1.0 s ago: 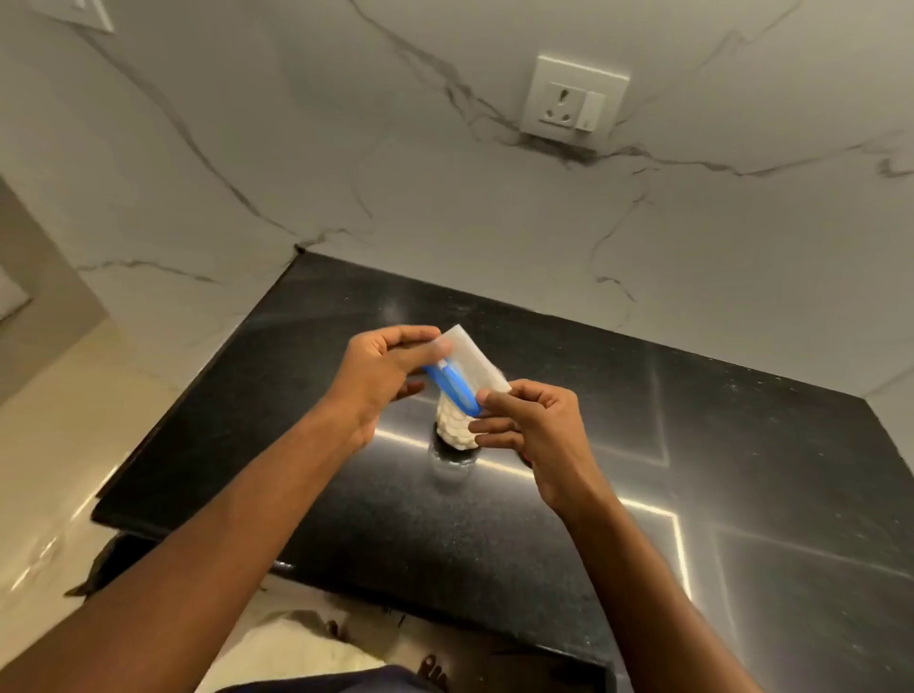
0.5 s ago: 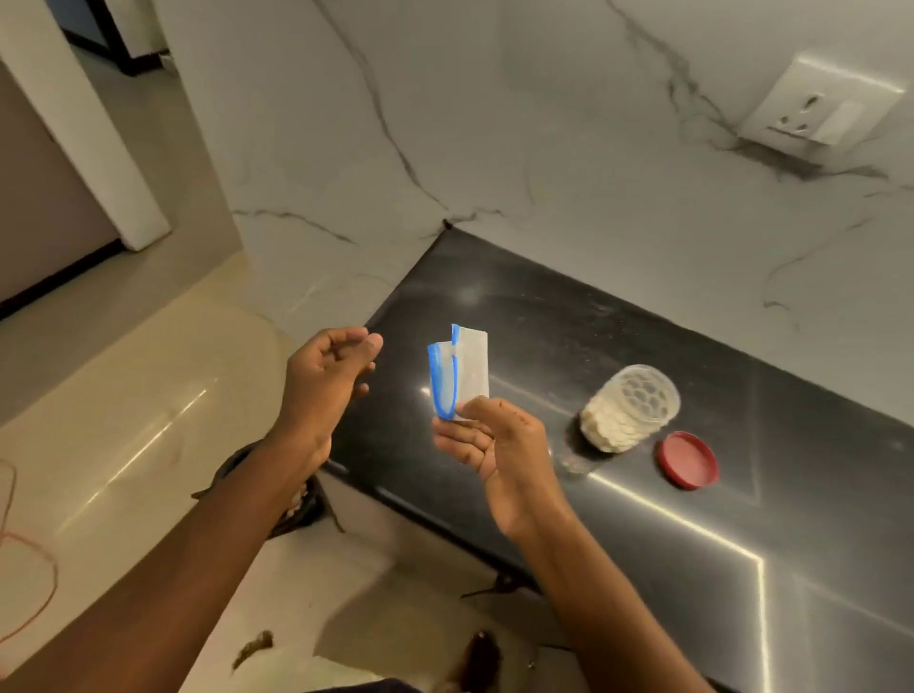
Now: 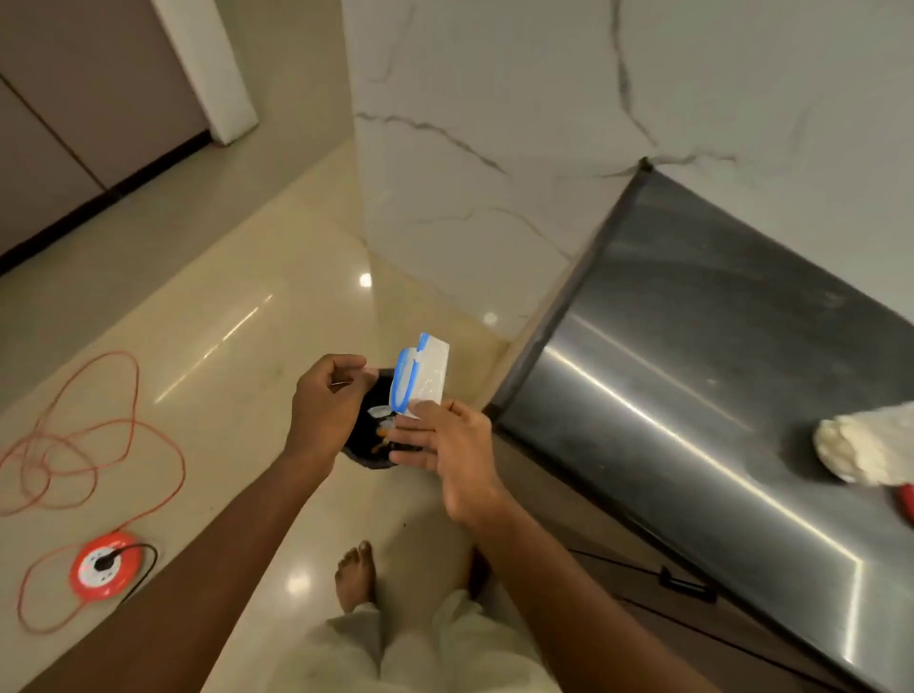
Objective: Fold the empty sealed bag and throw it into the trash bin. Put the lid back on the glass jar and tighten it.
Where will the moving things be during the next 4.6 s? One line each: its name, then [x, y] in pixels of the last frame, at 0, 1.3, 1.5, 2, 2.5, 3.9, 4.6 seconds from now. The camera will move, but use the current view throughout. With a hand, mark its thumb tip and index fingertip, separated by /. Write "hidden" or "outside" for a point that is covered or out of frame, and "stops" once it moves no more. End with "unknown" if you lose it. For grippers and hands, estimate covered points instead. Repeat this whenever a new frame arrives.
red round jar lid: [907, 502] [907, 502] [907, 502] [907, 502] [904, 488] [899, 420] [881, 419]
textured glass jar with white contents: [871, 444] [871, 444] [871, 444] [871, 444] [871, 444] [892, 452] [901, 455]
left hand: [369, 374]/[367, 363] [359, 428]/[357, 418] [422, 434]/[420, 421] [787, 490]/[788, 472] outside/[890, 395] outside outside
right hand: [413, 406]/[413, 409] [412, 422]/[402, 421] [485, 432]/[477, 422] [911, 543]/[898, 525] outside outside outside

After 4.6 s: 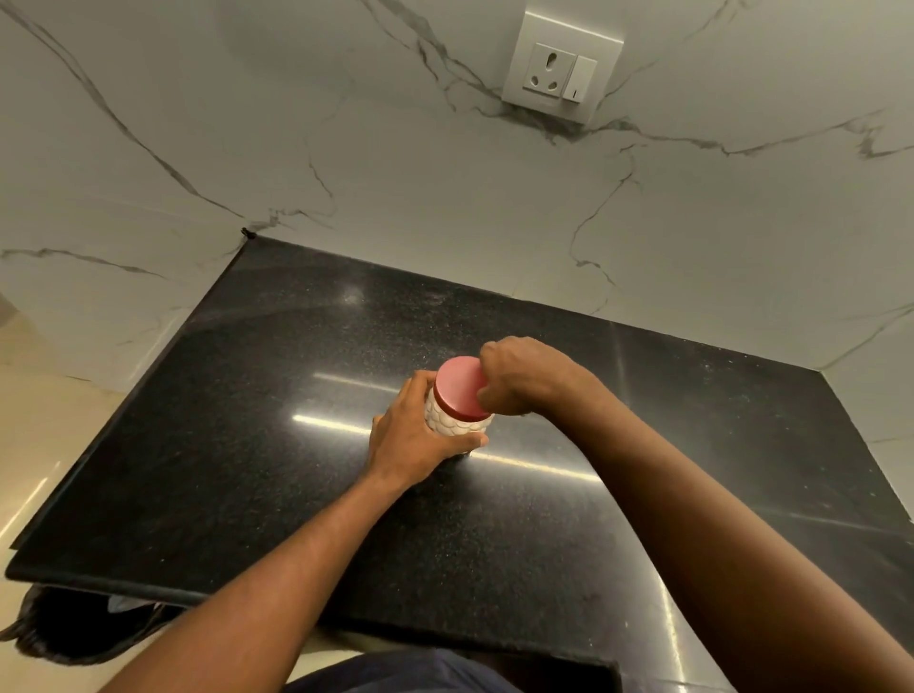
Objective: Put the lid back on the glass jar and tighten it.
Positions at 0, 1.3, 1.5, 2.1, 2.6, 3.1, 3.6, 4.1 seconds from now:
red round jar lid: [464, 386] [458, 381] [457, 375] [455, 377] [455, 391] [456, 384] [462, 384] [460, 359]
textured glass jar with white contents: [457, 414] [449, 409] [451, 405] [451, 409] [447, 414] [452, 412] [451, 410] [455, 387]
left hand: [491, 440]/[447, 379] [488, 430]/[444, 376] [490, 433]/[445, 384] [489, 431]/[444, 384] [490, 435]/[441, 379] [490, 435]/[442, 386] [487, 441]/[442, 370] [451, 410]/[433, 351]
right hand: [478, 392]/[489, 377] [455, 415]/[445, 348] [424, 389]/[486, 369] [426, 387]/[476, 362] [463, 415]/[425, 362] [443, 412]/[438, 356] [439, 424]/[470, 326] [442, 400]/[477, 352]

